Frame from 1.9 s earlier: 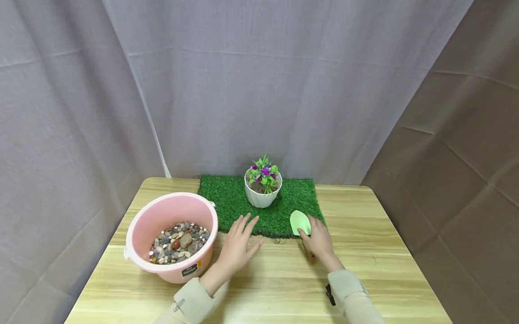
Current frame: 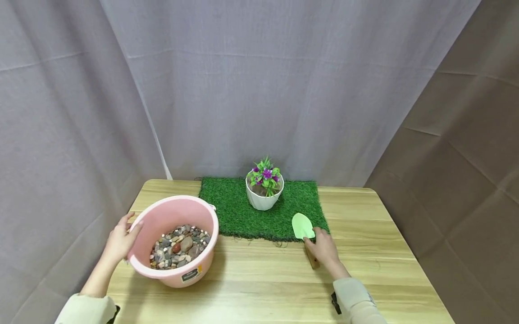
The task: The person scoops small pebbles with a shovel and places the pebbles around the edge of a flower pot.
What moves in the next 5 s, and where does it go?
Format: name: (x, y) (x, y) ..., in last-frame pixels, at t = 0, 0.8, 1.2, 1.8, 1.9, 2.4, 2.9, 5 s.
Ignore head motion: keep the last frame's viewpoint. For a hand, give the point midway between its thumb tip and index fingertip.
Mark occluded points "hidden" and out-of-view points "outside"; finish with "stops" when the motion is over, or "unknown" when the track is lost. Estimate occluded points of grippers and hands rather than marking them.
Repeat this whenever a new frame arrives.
pink bucket of pebbles: (174, 240) (174, 240) (184, 242) (201, 245) (204, 245) (219, 246) (237, 247) (269, 251)
left hand: (149, 216) (150, 218) (158, 220) (176, 219) (179, 219) (194, 219) (211, 218) (242, 237)

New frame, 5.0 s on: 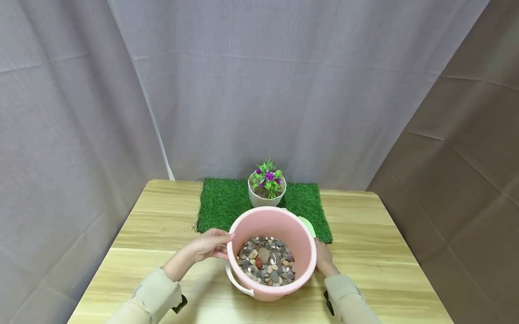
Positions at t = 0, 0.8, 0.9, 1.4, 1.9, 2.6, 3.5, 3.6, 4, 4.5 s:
green shovel with wooden handle: hidden (316, 230) (317, 226) (316, 211) (307, 207) (290, 220) (275, 247) (275, 247) (268, 252) (263, 257)

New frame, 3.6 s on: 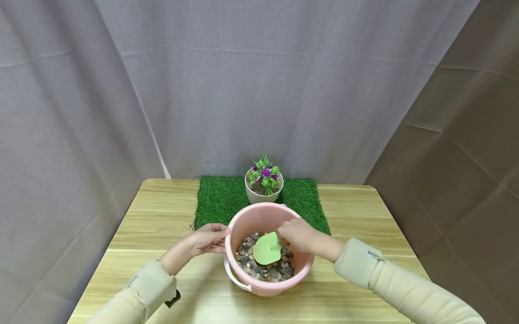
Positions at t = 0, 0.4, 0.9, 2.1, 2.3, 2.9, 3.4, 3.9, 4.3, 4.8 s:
green shovel with wooden handle: (272, 245) (265, 250) (261, 254) (267, 240) (270, 234) (277, 227) (285, 217) (298, 201) (307, 193) (308, 187)
right hand: (295, 241) (288, 248) (282, 254) (296, 237) (297, 232) (302, 227) (310, 220) (322, 205) (330, 198) (330, 192)

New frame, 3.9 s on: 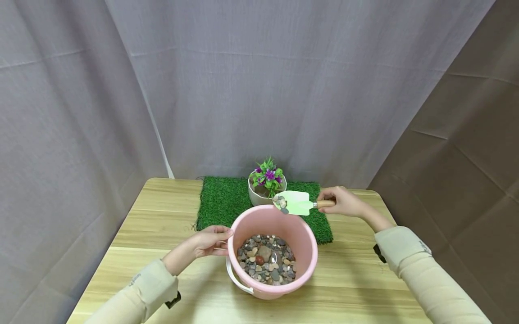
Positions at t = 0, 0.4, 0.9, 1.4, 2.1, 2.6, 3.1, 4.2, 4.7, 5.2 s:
green shovel with wooden handle: (302, 203) (310, 196) (312, 190) (306, 189) (300, 185) (298, 181) (304, 180) (281, 217) (275, 239) (265, 247)
right hand: (326, 208) (333, 201) (334, 196) (326, 195) (319, 189) (318, 184) (323, 183) (308, 216) (299, 237) (287, 245)

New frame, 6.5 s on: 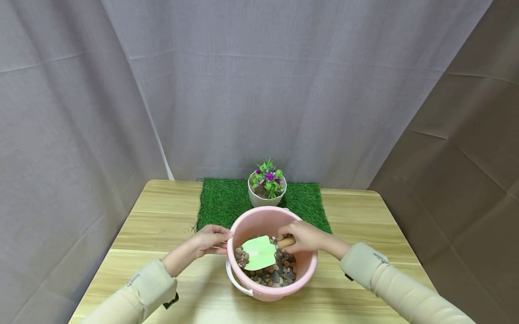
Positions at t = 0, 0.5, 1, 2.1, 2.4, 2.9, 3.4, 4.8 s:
green shovel with wooden handle: (266, 249) (274, 237) (284, 223) (302, 201) (307, 197) (312, 191) (308, 191) (299, 186)
right hand: (292, 246) (302, 233) (310, 225) (325, 206) (330, 203) (335, 197) (329, 196) (321, 187)

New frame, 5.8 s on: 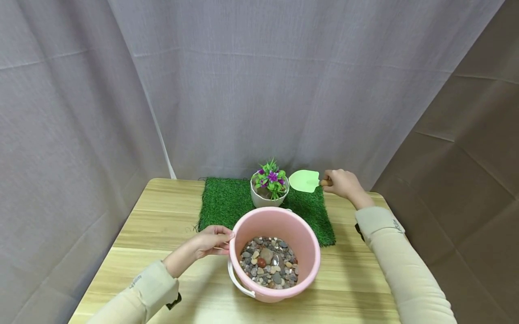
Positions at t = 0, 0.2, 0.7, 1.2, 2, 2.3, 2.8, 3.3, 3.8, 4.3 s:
green shovel with wooden handle: (311, 182) (310, 180) (300, 185) (283, 215) (282, 256) (277, 255) (272, 256) (265, 255) (266, 248) (269, 242)
right hand: (335, 184) (334, 183) (325, 188) (309, 215) (304, 249) (297, 246) (292, 252) (287, 251) (289, 242) (293, 238)

